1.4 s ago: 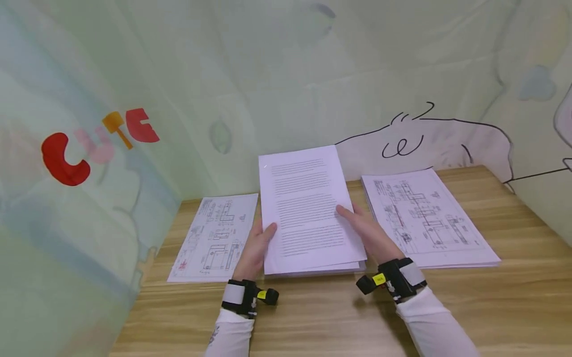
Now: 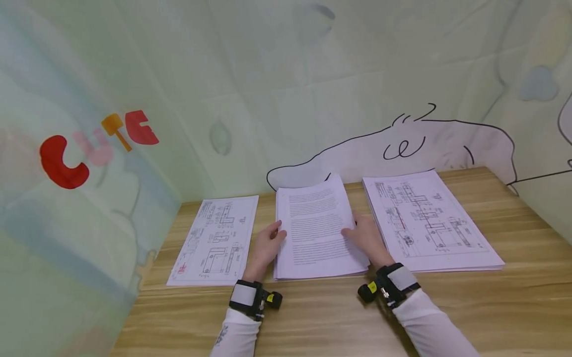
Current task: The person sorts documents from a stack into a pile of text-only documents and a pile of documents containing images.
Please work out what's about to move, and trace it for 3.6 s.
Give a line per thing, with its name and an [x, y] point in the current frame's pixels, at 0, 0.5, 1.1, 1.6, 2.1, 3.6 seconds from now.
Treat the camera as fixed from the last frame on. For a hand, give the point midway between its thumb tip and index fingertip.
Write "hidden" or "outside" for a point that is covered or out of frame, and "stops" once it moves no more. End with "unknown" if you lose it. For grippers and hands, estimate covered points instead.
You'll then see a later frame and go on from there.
technical drawing sheet with red stamp: [216, 238] [216, 238] [216, 238] [216, 238] [217, 238] [238, 232]
left hand: [288, 225] [279, 223] [228, 233] [209, 242] [204, 246] [219, 246]
right hand: [354, 220] [357, 219] [327, 209] [287, 226] [253, 241] [263, 236]

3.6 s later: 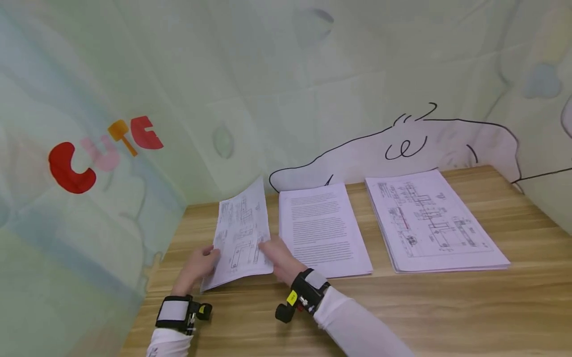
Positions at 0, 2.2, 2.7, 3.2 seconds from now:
technical drawing sheet with red stamp: [241, 234] [414, 200] [421, 213] [423, 217]
left hand: [223, 248] [377, 222] [395, 234] [399, 238]
right hand: [266, 238] [458, 198] unknown

